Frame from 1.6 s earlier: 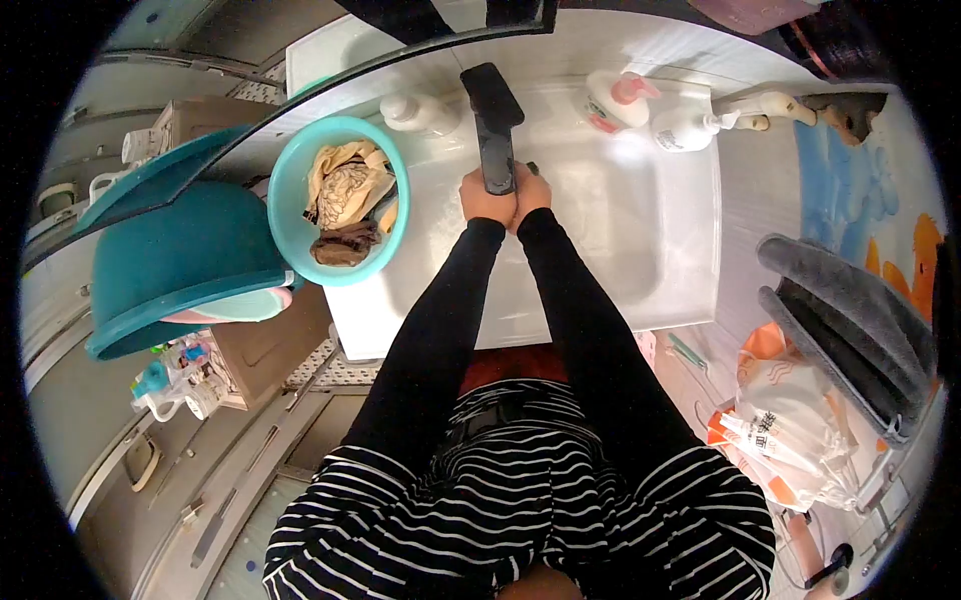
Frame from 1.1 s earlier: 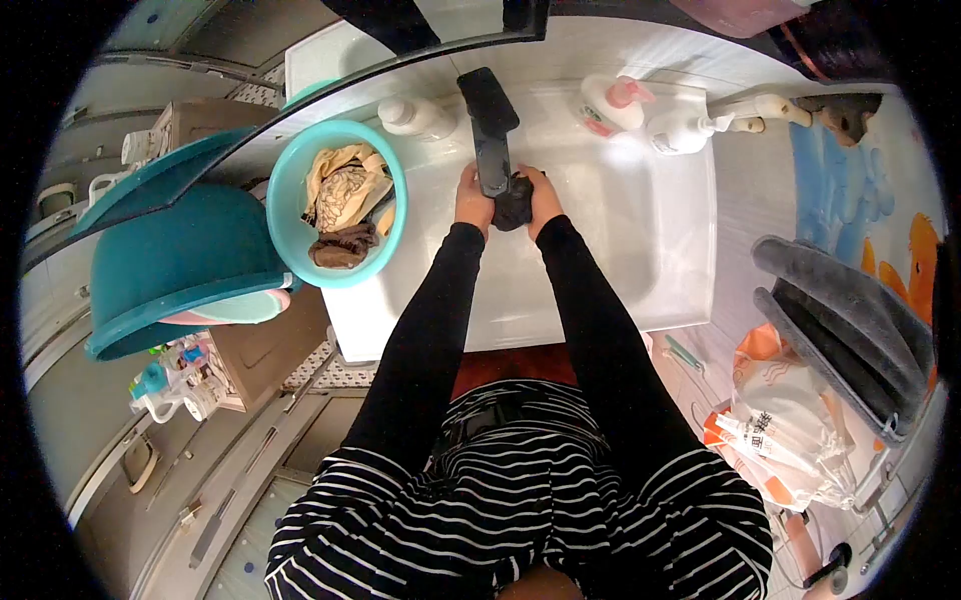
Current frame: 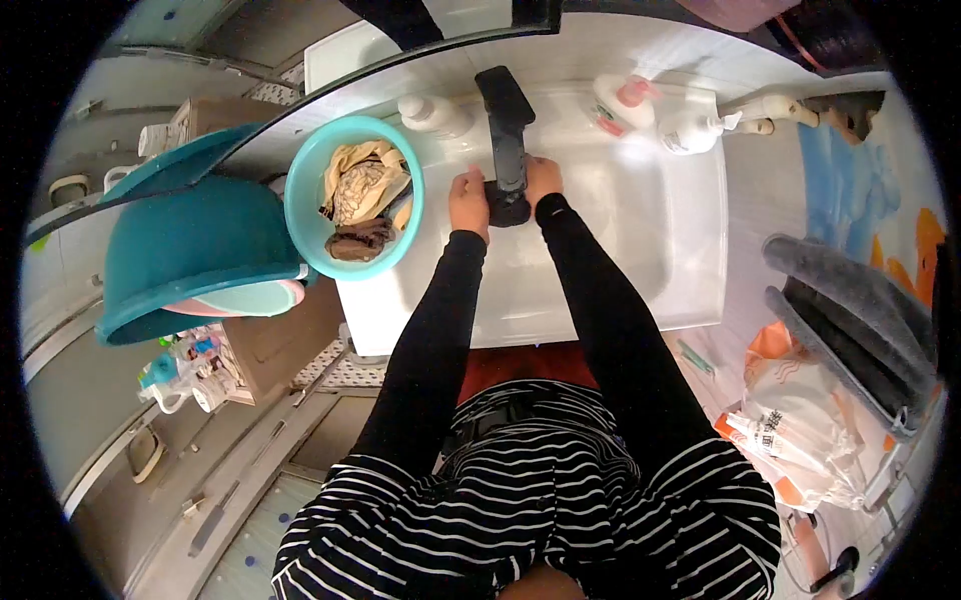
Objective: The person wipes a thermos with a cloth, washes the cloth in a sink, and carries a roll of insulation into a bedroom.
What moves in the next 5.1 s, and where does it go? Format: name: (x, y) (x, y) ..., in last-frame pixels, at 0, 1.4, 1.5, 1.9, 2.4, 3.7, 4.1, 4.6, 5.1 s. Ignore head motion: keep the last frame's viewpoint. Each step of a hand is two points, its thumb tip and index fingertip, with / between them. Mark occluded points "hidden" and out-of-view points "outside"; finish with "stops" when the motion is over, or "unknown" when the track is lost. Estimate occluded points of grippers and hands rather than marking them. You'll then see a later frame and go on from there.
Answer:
gray and yellow cloth: (508, 207) (474, 250) (478, 252) (499, 254) (519, 250) (523, 291) (540, 246) (539, 256) (517, 297)
left hand: (472, 173)/(481, 175) (442, 219)/(460, 229) (442, 222)/(459, 228) (490, 239)/(489, 220) (483, 249)/(497, 225) (544, 305)/(548, 289) (536, 259)/(527, 248) (532, 265)/(532, 240) (536, 307)/(538, 305)
right hand: (515, 157)/(516, 162) (518, 94)/(550, 99) (509, 113)/(550, 107) (506, 294)/(521, 224) (548, 259)/(543, 235) (554, 270)/(530, 251) (551, 248)/(550, 242) (540, 269)/(539, 227) (544, 278)/(524, 261)

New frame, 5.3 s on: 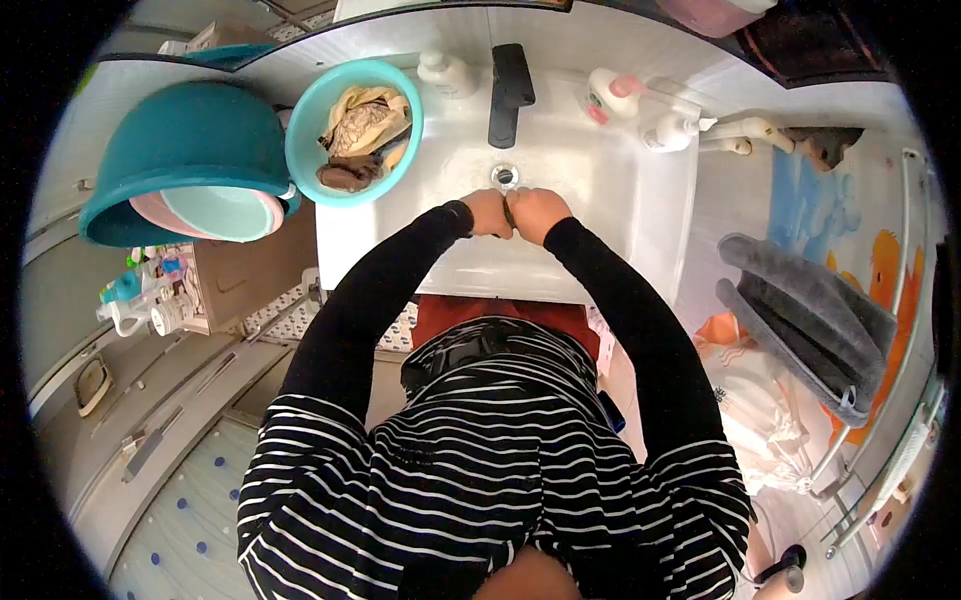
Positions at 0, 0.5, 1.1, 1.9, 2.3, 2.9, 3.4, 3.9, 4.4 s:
gray and yellow cloth: (509, 214) (511, 211) (497, 233) (507, 218) (505, 217) (511, 205) (520, 259) (579, 437) (576, 489)
left hand: (506, 237)/(494, 228) (506, 213)/(500, 207) (507, 242)/(502, 244) (503, 218)/(494, 217) (500, 218)/(491, 213) (509, 227)/(496, 188) (514, 235)/(510, 219) (590, 443)/(596, 436) (598, 497)/(598, 490)
right hand: (517, 215)/(517, 206) (516, 216)/(521, 212) (524, 229)/(505, 205) (518, 220)/(523, 216) (518, 221)/(519, 218) (519, 194)/(510, 194) (536, 275)/(547, 264) (611, 444)/(589, 424) (594, 498)/(580, 477)

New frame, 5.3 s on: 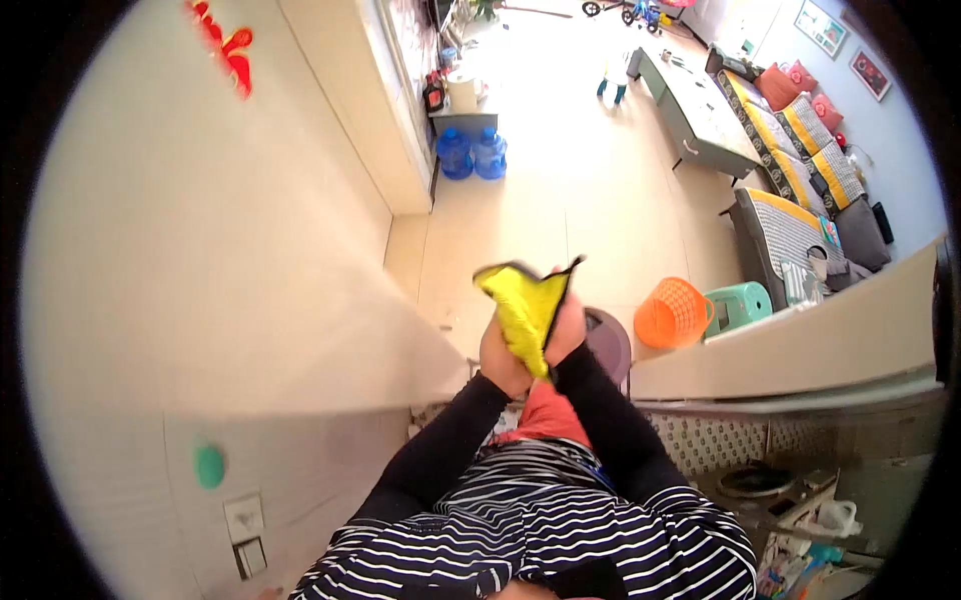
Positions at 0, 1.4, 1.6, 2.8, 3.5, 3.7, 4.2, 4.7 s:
gray and yellow cloth: (527, 307) (585, 56) (603, 53) outside outside outside outside outside
left hand: (507, 303)/(534, 289) (603, 36)/(606, 34) (604, 25)/(610, 29) outside outside outside outside outside
right hand: (569, 277)/(538, 272) (599, 61)/(595, 65) (596, 69)/(599, 61) outside outside outside outside outside

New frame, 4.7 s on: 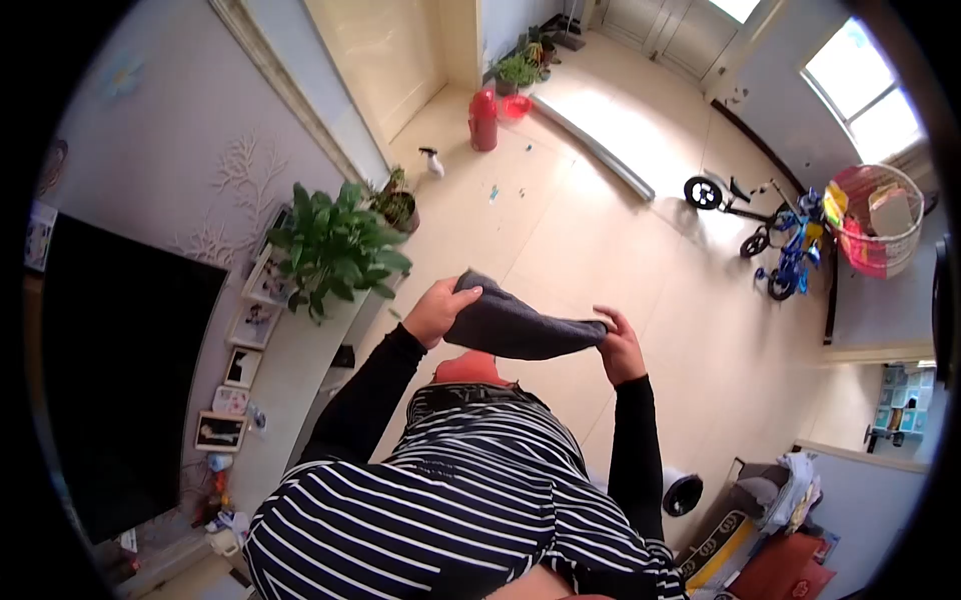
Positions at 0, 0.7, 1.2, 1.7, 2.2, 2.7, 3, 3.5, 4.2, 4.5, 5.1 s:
gray and yellow cloth: (518, 324) (579, 186) (581, 186) (575, 190) (586, 166) (630, 168) (667, 211) (737, 258) (791, 269) (788, 264) (792, 235)
left hand: (477, 292)/(490, 292) (529, 194)/(519, 180) (533, 206)/(516, 178) (523, 196)/(509, 183) (584, 159)/(587, 175) (629, 203)/(632, 178) (642, 170)/(645, 200) (727, 236)/(726, 247) (775, 253)/(782, 265) (797, 244)/(796, 258) (792, 218)/(788, 226)
right hand: (600, 339)/(594, 309) (635, 206)/(640, 173) (630, 190)/(631, 162) (624, 200)/(631, 197) (572, 195)/(576, 181) (669, 174)/(617, 176) (687, 211)/(663, 199) (736, 263)/(740, 252) (812, 284)/(803, 266) (811, 293)/(799, 281) (804, 246)/(796, 245)

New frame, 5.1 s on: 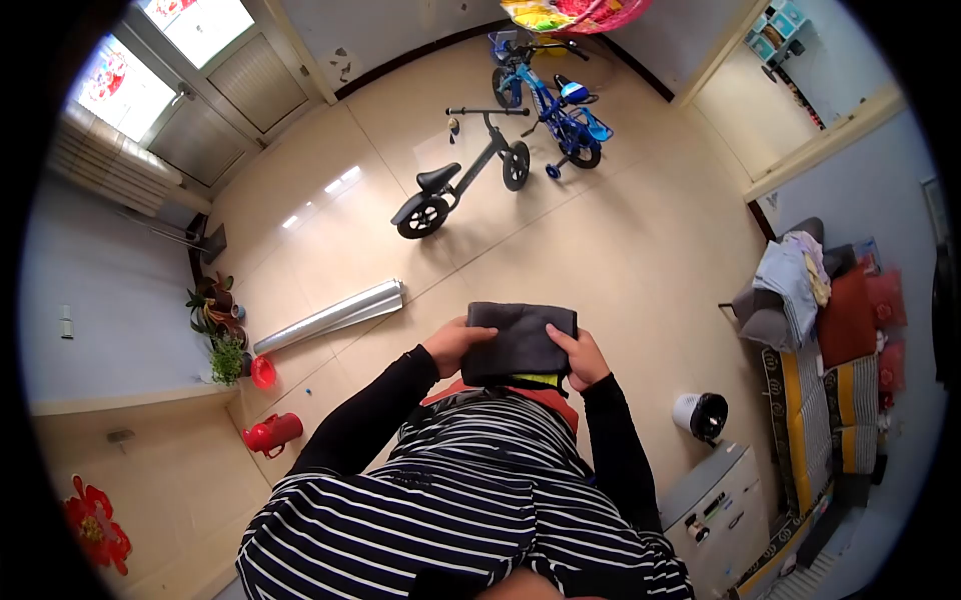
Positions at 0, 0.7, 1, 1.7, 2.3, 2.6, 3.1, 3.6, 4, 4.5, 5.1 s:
gray and yellow cloth: (520, 345) (466, 178) (485, 133) (493, 117) (484, 111) (471, 106) hidden hidden hidden hidden hidden
silver insulation roll: (330, 316) (330, 316) (330, 316) (330, 316) (330, 316) (330, 316) (330, 316) (330, 316) (358, 307) (311, 324) (289, 338)
left hand: (493, 330)/(503, 325) (439, 171)/(443, 170) (465, 135)/(465, 137) (493, 145)/(483, 155) (417, 193)/(408, 203) (375, 264)/(369, 273) (370, 312)/(376, 326) (387, 305)/(390, 322) (385, 289)/(389, 309) (350, 301)/(357, 323) (247, 373)/(258, 349)
right hand: (550, 328)/(542, 325) (485, 162)/(485, 164) (504, 124)/(509, 118) (501, 107)/(500, 98) (489, 107)/(492, 98) (478, 113)/(480, 104) (380, 199)/(384, 192) (384, 281)/(384, 273) (380, 290)/(390, 290) (349, 285)/(358, 284) (291, 342)/(253, 356)

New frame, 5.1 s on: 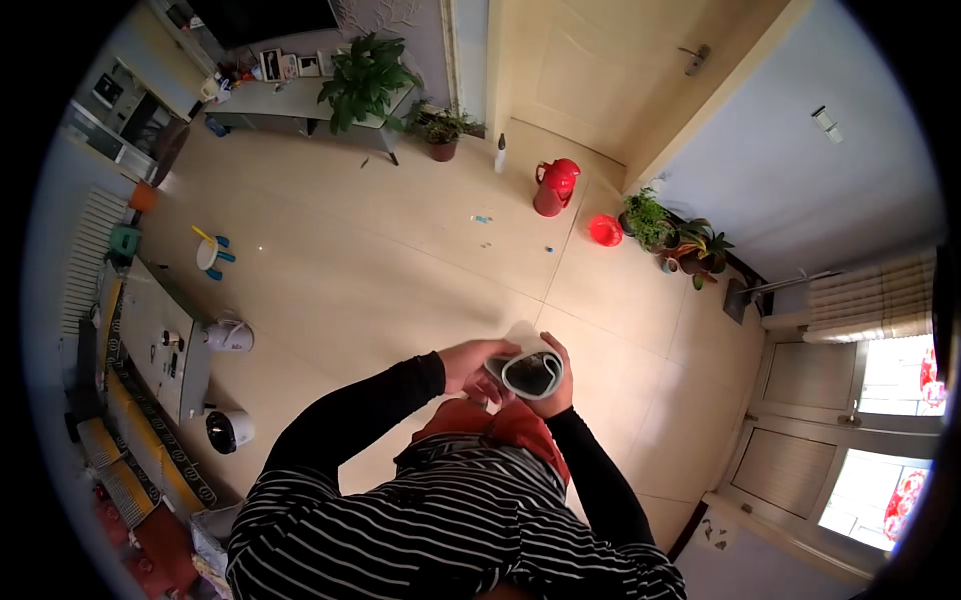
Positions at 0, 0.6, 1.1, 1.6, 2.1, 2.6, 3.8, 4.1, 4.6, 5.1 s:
silver insulation roll: (526, 372) (447, 237) (374, 163) (375, 119) (380, 86) (380, 78) (375, 60) (373, 50) (381, 54) (385, 58)
left hand: (515, 345)/(521, 375) (379, 204)/(404, 212) (357, 147)/(349, 112) (370, 100)/(366, 92) (368, 69)/(370, 61) (359, 63)/(362, 40) (361, 44)/(354, 42) (358, 33)/(350, 33) (367, 35)/(359, 36) (372, 42)/(369, 31)
right hand: (510, 381)/(547, 337) (437, 238)/(456, 188) (354, 156)/(371, 118) (363, 105)/(383, 80) (365, 73)/(379, 52) (369, 74)/(395, 56) (392, 93)/(418, 87) (394, 95)/(418, 92) (392, 98)/(416, 96) (395, 102)/(418, 102)

